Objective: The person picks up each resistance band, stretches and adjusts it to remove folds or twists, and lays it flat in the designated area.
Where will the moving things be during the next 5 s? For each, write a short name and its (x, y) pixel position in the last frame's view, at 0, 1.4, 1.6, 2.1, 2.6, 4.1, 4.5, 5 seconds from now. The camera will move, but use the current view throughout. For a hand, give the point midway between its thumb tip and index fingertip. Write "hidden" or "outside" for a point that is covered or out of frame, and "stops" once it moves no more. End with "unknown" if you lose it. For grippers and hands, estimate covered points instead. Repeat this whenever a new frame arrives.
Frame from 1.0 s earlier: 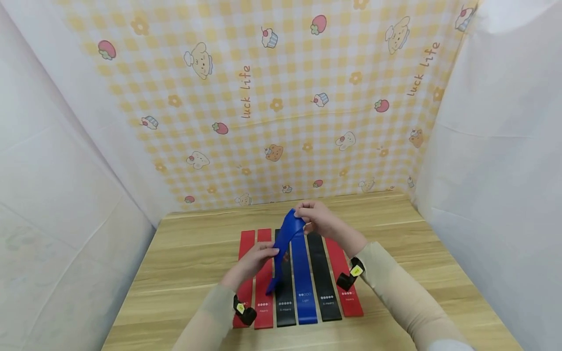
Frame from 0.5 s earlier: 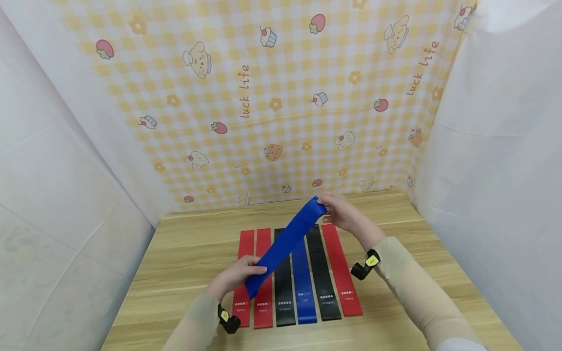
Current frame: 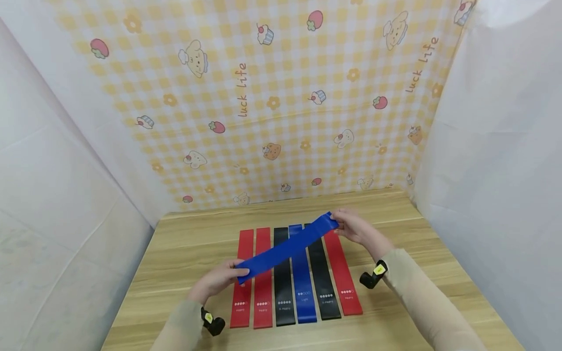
blue resistance band: (287, 249) (282, 237) (283, 238) (286, 248) (289, 254) (306, 254) (313, 253) (318, 253)
left hand: (245, 275) (231, 250) (232, 249) (237, 260) (244, 264) (276, 292) (284, 299) (296, 303)
right hand: (329, 218) (331, 228) (332, 225) (330, 230) (331, 230) (333, 213) (335, 210) (336, 207)

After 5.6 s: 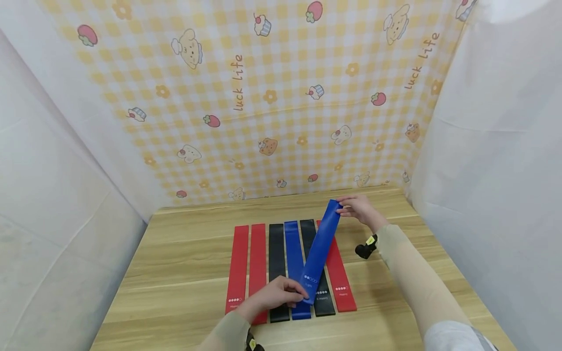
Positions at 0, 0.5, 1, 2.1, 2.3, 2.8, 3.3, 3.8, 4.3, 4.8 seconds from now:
blue resistance band: (321, 250) (325, 245) (333, 241) (349, 248) (350, 249) (353, 252) (351, 254) stops
left hand: (303, 299) (310, 296) (324, 291) (361, 300) (364, 301) (371, 303) (371, 304) stops
right hand: (337, 202) (341, 199) (345, 193) (343, 201) (344, 203) (345, 205) (344, 210) (343, 212) stops

